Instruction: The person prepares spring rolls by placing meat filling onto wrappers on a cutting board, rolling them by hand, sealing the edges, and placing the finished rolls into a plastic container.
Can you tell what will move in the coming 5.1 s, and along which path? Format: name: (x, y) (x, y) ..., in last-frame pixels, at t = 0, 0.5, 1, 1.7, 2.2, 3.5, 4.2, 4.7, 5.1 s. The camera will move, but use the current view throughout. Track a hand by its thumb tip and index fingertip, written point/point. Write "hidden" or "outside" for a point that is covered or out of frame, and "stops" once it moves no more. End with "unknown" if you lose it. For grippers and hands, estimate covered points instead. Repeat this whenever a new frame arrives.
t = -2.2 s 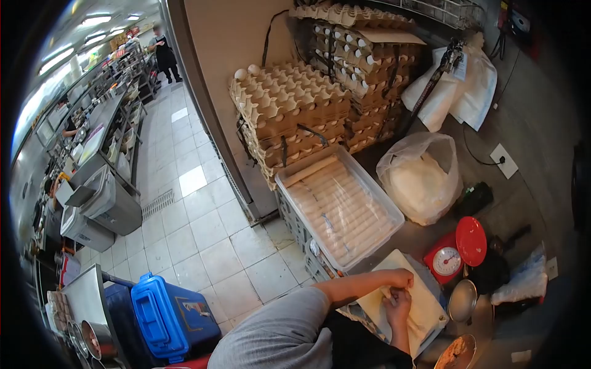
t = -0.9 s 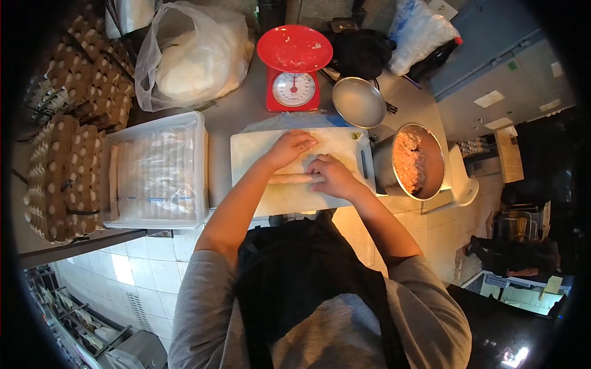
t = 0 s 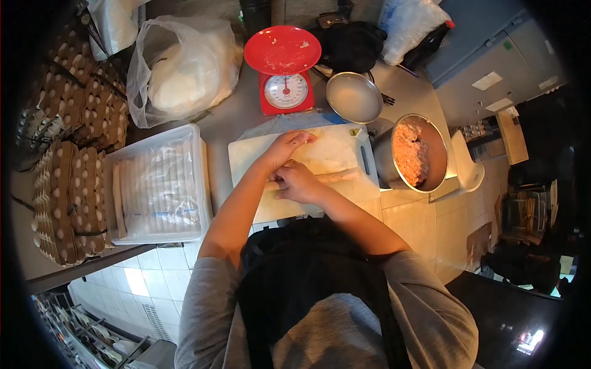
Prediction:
spring roll: (312, 180) (317, 181) (311, 181) (304, 171) (305, 158) (308, 164) (311, 174) (299, 175) (300, 175)
left hand: (307, 135)/(313, 140) (312, 175)/(318, 147) (310, 185)/(302, 174) (289, 179)/(289, 160) (295, 171)/(292, 144) (289, 176)/(287, 169) (283, 190)/(282, 174) (282, 186)/(278, 172) (283, 186)/(277, 172)
right hand: (281, 196)/(277, 180) (330, 190)/(328, 175) (319, 192)/(318, 176) (329, 172)/(327, 156) (321, 159)/(322, 133) (334, 167)/(326, 154) (342, 124)/(348, 105) (313, 167)/(319, 145) (301, 180)/(318, 151)

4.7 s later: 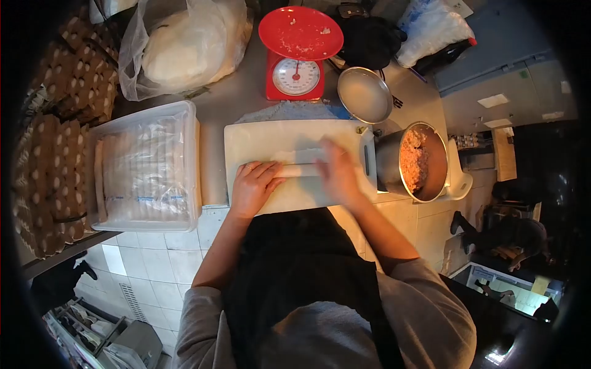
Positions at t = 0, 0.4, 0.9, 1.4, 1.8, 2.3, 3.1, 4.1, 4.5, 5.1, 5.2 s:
spring roll: (301, 170) (301, 169) (303, 170) (293, 172) (295, 171) (303, 171) (312, 156) (291, 163) (331, 183) (328, 190) (328, 187)
left hand: (282, 180)/(279, 164) (282, 179)/(278, 163) (282, 181)/(278, 165) (278, 179)/(265, 162) (279, 179)/(265, 164) (284, 179)/(276, 163) (298, 167)/(302, 151) (297, 177)/(291, 153) (364, 186)/(340, 191) (356, 192)/(347, 188) (354, 196)/(340, 194)
right hand: (316, 162)/(325, 140) (301, 174)/(323, 147) (343, 115)/(362, 102) (283, 184)/(290, 145) (318, 177)/(332, 149) (313, 171)/(332, 142) (335, 164)/(329, 148) (310, 177)/(309, 160) (356, 218)/(365, 187) (367, 246)/(342, 197) (412, 229)/(367, 192)

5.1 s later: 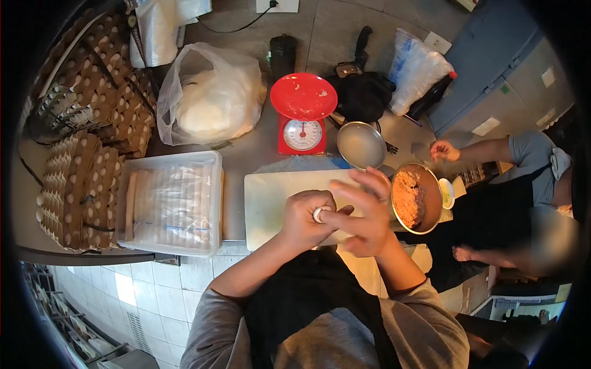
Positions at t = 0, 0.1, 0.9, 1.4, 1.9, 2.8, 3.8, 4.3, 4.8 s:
spring roll: (319, 215) (319, 213) (329, 219) (296, 188) (313, 204) (303, 211) (305, 213) (297, 212) (291, 211)
left hand: (341, 216)/(334, 213) (340, 219)/(328, 218) (353, 231)/(339, 229) (304, 154)/(300, 168) (304, 229)/(306, 219) (325, 220)/(314, 217) (326, 207)/(313, 209) (318, 201)/(301, 208) (304, 192)/(288, 198)
right hand: (341, 244)/(325, 214) (375, 229)/(341, 208) (344, 250)/(338, 223) (304, 208)/(300, 183) (331, 200)/(321, 182) (331, 229)/(317, 212) (304, 253)/(304, 222) (288, 242)/(297, 214) (288, 240)/(284, 201)

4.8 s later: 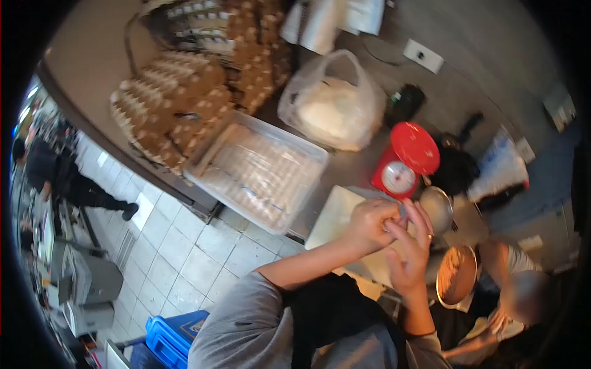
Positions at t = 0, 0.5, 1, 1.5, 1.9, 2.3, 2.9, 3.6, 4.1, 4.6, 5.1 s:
spring roll: (371, 232) (365, 229) (360, 237) (366, 225) (306, 190) (238, 169) (237, 156) (231, 148) (233, 155) (236, 153) (222, 155)
left hand: (404, 222)/(392, 221) (350, 225)/(347, 212) (336, 245)/(342, 236) (334, 254)/(336, 240) (262, 227)/(264, 210) (185, 210)/(187, 199) (200, 186)/(197, 174) (212, 171)/(213, 166) (208, 164)/(207, 157) (210, 166)/(212, 160) (206, 171)/(208, 167)
right hand: (384, 251)/(394, 221) (380, 249)/(380, 236) (383, 250)/(381, 237) (395, 222)/(391, 213) (333, 180)/(331, 171) (266, 151)/(265, 146) (254, 130)/(254, 125) (241, 133)/(241, 123) (237, 135)/(236, 126) (242, 138)/(245, 127) (219, 147)/(213, 145)

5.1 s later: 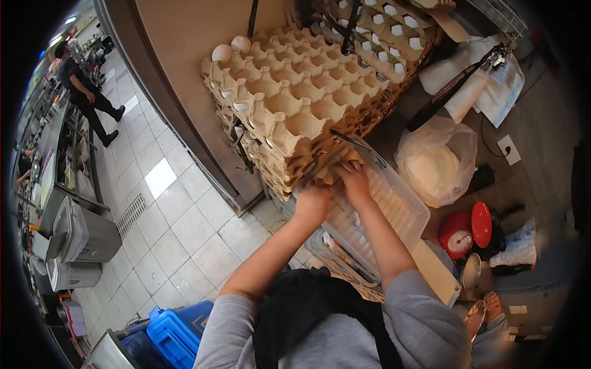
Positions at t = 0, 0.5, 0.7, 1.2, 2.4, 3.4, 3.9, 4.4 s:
thin round spring roll wrapper: hidden hidden hidden hidden hidden (430, 166) (479, 211) (466, 292)
left hand: (322, 198)/(324, 194) (331, 191)/(325, 186) (317, 193)/(321, 185) (409, 204)/(416, 197) (420, 145)/(416, 145) (419, 163)/(412, 153) (442, 175)/(442, 158) (452, 224)/(456, 212)
right hand: (341, 176)/(333, 169) (335, 175)/(345, 163) (342, 178)/(352, 167) (435, 273)/(438, 268) (452, 260)/(454, 255) (440, 166)/(437, 166) (510, 211)/(507, 209) (447, 289)/(448, 282)

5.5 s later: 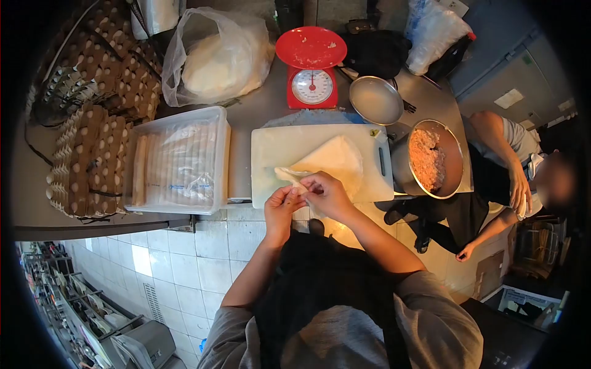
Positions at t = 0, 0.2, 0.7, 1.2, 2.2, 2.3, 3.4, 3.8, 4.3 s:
thin round spring roll wrapper: (328, 166) (328, 168) (327, 174) (331, 171) (252, 132) (240, 112) (323, 165) (303, 171) (298, 168)
left hand: (295, 190)/(298, 189) (290, 189)/(294, 189) (298, 192)/(288, 174) (301, 190)/(303, 176) (215, 78)/(220, 78) (190, 51)/(199, 48) (293, 174)/(272, 157) (261, 164)/(255, 152) (346, 181)/(340, 163)
right hand: (305, 193)/(304, 183) (311, 190)/(307, 182) (361, 156)/(361, 154) (367, 154)/(371, 151) (322, 157)/(340, 121) (335, 158)/(344, 135) (351, 191)/(361, 177) (349, 195)/(354, 187) (353, 166)/(353, 162)

